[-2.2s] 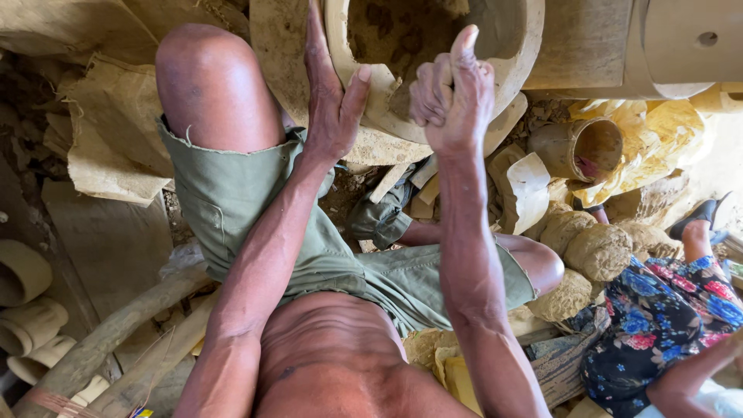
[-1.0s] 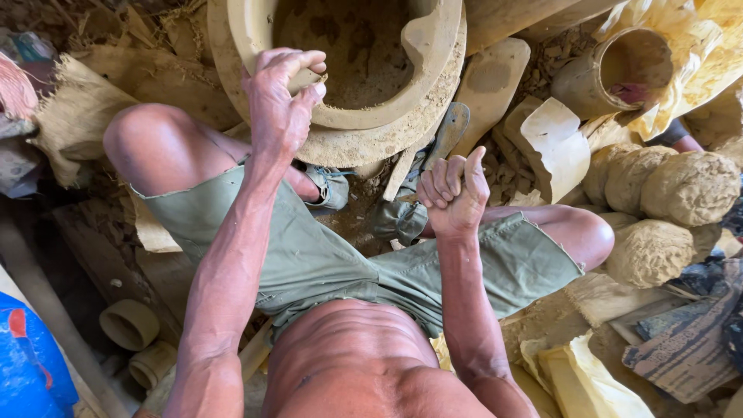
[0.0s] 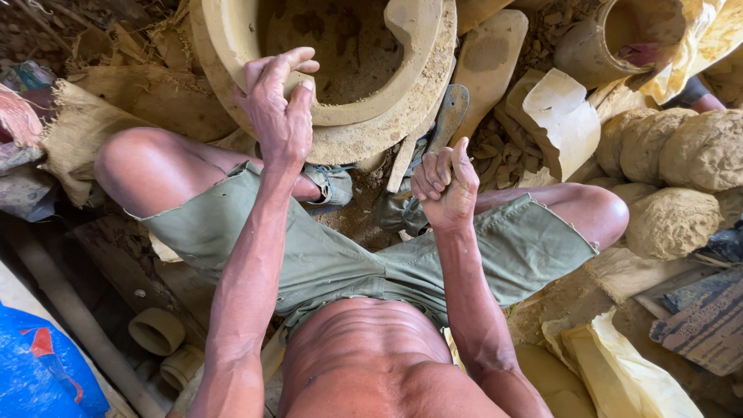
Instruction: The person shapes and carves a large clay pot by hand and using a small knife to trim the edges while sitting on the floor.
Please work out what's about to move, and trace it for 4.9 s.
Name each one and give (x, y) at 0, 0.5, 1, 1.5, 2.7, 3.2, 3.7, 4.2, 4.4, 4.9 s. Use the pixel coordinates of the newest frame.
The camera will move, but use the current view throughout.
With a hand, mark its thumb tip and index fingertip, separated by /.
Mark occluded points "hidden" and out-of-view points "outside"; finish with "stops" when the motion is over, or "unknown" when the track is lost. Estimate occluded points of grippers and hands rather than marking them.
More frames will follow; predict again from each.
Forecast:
large clay pot with notched rim: (323, 35) (331, 35) (329, 22) (329, 22) (329, 22) (329, 22) (313, 6) (307, 21) (303, 17) (296, 13)
small knife: hidden hidden hidden (421, 195) (498, 179) (400, 182) (434, 55) (426, 27) (428, 34) (416, 60)
left hand: (310, 89)/(311, 54) (316, 100)/(313, 55) (350, 160)/(343, 123) (420, 199)/(418, 179) (474, 167)/(494, 137) (393, 191)/(396, 187) (328, 132)/(312, 67) (345, 128)/(313, 85) (347, 121)/(314, 81) (349, 118)/(313, 78)
right hand: (471, 140)/(449, 182) (463, 138)/(445, 179) (478, 143)/(456, 186) (497, 145)/(465, 188) (623, 142)/(562, 164) (403, 191)/(397, 181) (449, 54)/(446, 60) (437, 28)/(450, 36) (431, 39)/(453, 27) (414, 60)/(414, 81)

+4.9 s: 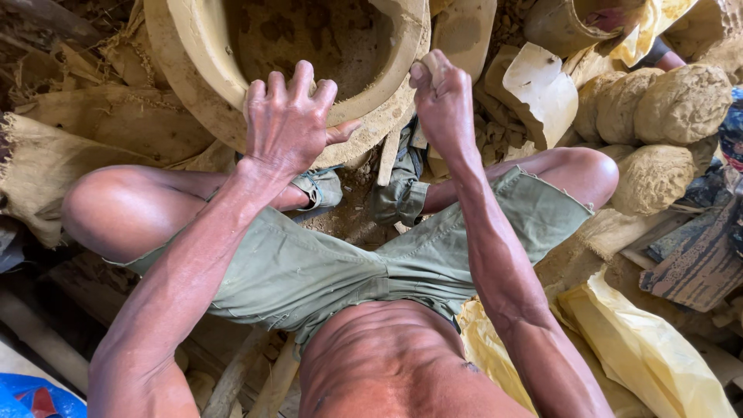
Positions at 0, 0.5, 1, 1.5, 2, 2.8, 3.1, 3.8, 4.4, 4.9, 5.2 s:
large clay pot with notched rim: (296, 35) (292, 36) (284, 24) (289, 20) (280, 12) (281, 17) (277, 15) (286, 41) (298, 59) (308, 58) (307, 56)
small knife: (417, 64) (390, 110) (367, 114) (384, 101) (417, 152) (487, 107) (456, 75) outside (411, 68) (384, 91) (375, 101)
round clay-covered turntable: (286, 64) (286, 64) (286, 64) (292, 53) (288, 47) (278, 80) stops
left hand: (361, 132)/(319, 97) (359, 129)/(317, 97) (358, 121)/(312, 95) (342, 141)/(294, 49) (342, 131)/(286, 85) (338, 131)/(285, 96) (331, 134)/(292, 74) (347, 140)/(292, 87) (348, 145)/(288, 97) (357, 144)/(293, 95) (357, 145)/(294, 101)
right hand: (415, 64)/(416, 84) (387, 97)/(391, 114) (367, 110)/(368, 136) (388, 95)/(385, 120) (412, 145)/(411, 157) (494, 109)/(506, 86) (469, 81)/(460, 82) outside (412, 62)/(413, 73) (394, 95)/(396, 120) (387, 108)/(391, 127)

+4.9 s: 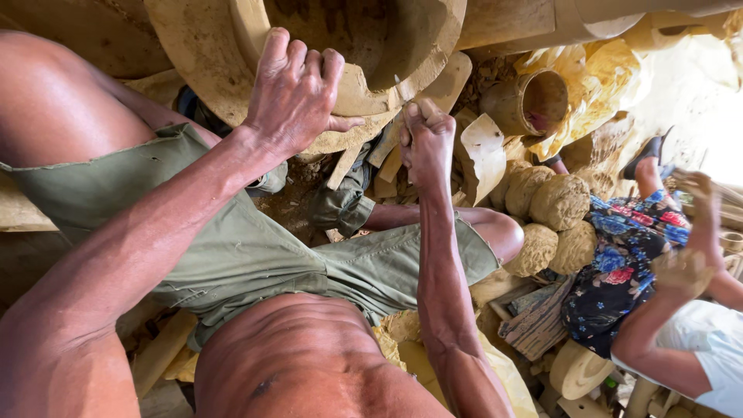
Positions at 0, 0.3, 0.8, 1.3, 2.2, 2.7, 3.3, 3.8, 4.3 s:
large clay pot with notched rim: (348, 29) (346, 26) (345, 18) (341, 11) (334, 1) outside outside outside outside
small knife: (403, 95) (393, 100) (400, 142) (411, 90) (456, 33) (413, 74) (428, 173) (412, 144) (413, 79)
round clay-covered turntable: (290, 56) (290, 56) (290, 56) (290, 56) (290, 56) (290, 56) (283, 26) (298, 17) outside
left hand: (358, 132)/(317, 56) (355, 134)/(315, 62) (354, 136)/(309, 73) (354, 133)/(311, 62) (345, 139)/(315, 79) (358, 131)/(317, 81) (388, 130)/(342, 93) (341, 133)/(339, 48) (323, 105)/(298, 47)
right hand: (410, 103)/(403, 126) (401, 112)/(398, 130) (401, 148)/(392, 159) (398, 90)/(411, 117) (470, 37)/(460, 42) (425, 79)/(419, 97) (431, 167)/(416, 181) (419, 154)/(403, 158) (425, 85)/(418, 91)

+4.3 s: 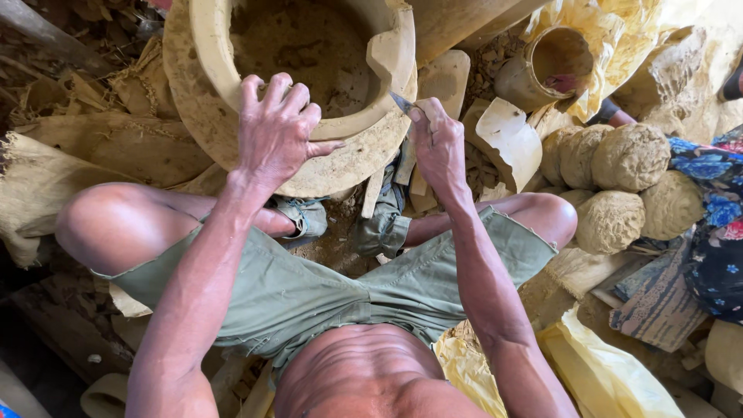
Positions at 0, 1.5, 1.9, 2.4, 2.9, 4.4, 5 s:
large clay pot with notched rim: (302, 46) (293, 52) (289, 53) (283, 40) (294, 18) (269, 7) (286, 78)
small knife: (404, 104) (400, 85) (397, 95) (393, 96) (383, 105) hidden (443, 129)
round clay-covered turntable: (290, 84) (290, 84) (290, 84) (290, 84) (288, 63) (269, 52) (271, 94)
left hand: (339, 154)/(306, 118) (331, 145)/(298, 95) (333, 145)/(296, 96) (337, 143)/(296, 102) (342, 135)/(304, 97) (302, 131)/(173, 80) (303, 152)/(217, 125)
right hand: (415, 105)/(413, 112) (411, 90)/(418, 89) (401, 100)/(415, 86) (393, 99)/(390, 103) (379, 102)/(374, 125) (272, 223)/(268, 204) (438, 140)/(437, 120)

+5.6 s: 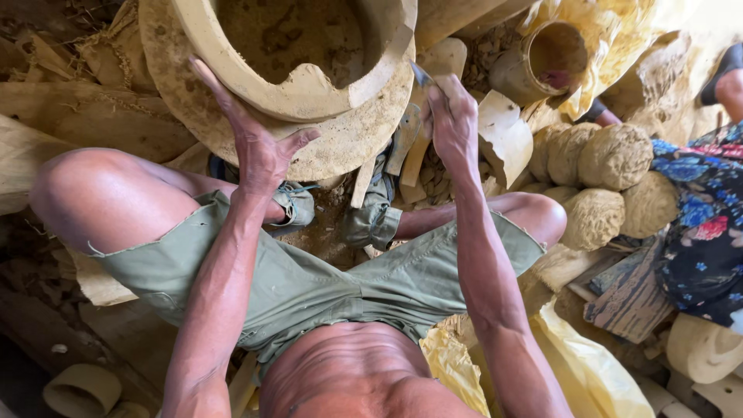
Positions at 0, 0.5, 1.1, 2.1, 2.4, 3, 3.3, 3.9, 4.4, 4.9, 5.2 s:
large clay pot with notched rim: (296, 33) (301, 31) (308, 38) (305, 30) (306, 36) (305, 10) (300, 11) (299, 15) (302, 30) stops
small knife: (423, 78) (418, 36) (404, 68) (372, 99) (272, 228) (393, 109) (469, 163) (409, 47) (375, 85) (361, 103) (298, 182)
left hand: (325, 139)/(199, 81) (326, 133)/(205, 79) (338, 131)/(225, 92) (344, 127)/(219, 84) (331, 117)/(211, 73) (328, 125)/(211, 66) (330, 125)/(206, 67) (325, 127)/(198, 73) (328, 129)/(212, 84) (330, 125)/(214, 85) (331, 137)/(208, 83)
right hand: (435, 88)/(427, 98) (430, 41)/(439, 34) (409, 65)/(412, 91) (382, 108)/(378, 126) (311, 185)/(318, 199) (383, 121)/(388, 81) (467, 176)/(471, 140) (420, 52)/(420, 64) (382, 93)/(380, 116) (364, 112)/(359, 133) (315, 189)/(306, 205)

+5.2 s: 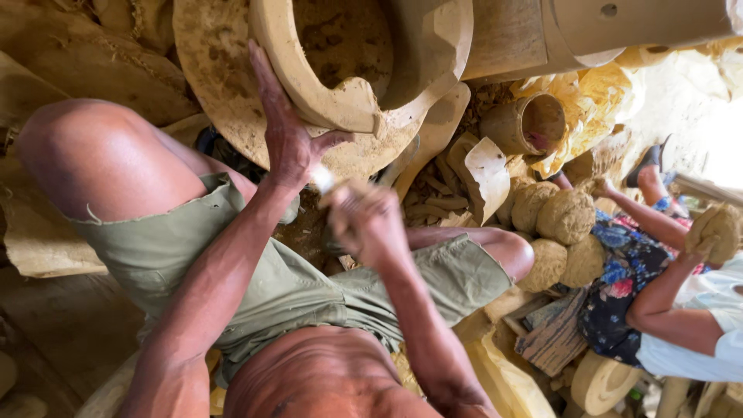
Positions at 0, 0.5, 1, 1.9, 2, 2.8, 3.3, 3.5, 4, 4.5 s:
large clay pot with notched rim: (362, 41) (361, 30) (370, 21) (362, 8) (361, 8) (369, 24) (368, 21) (375, 19) (379, 9) (366, 4)
small knife: (325, 181) (386, 137) (463, 192) (415, 103) (424, 91) (442, 72) (391, 124) (402, 141) (434, 107) (404, 99)
round clay-covered turntable: (308, 72) (308, 72) (308, 72) (308, 72) (308, 72) (308, 72) (308, 72) (308, 72) (338, 49) (337, 49)
left hand: (356, 143)/(254, 63) (350, 136)/(255, 56) (342, 140)/(241, 39) (331, 48)/outside (330, 50)/outside (332, 63)/outside (330, 65)/(245, 8) (335, 65)/(252, 7) (339, 75)/(256, 26) (347, 86)/(260, 56)
right hand: (341, 192)/(328, 205) (370, 145)/(402, 108) (444, 192)/(480, 175) (426, 108)/(425, 109) (435, 99)/(440, 98) (454, 79)/(457, 84) (403, 132)/(393, 152) (402, 152)/(391, 162) (430, 101)/(424, 102) (407, 104)/(405, 94)

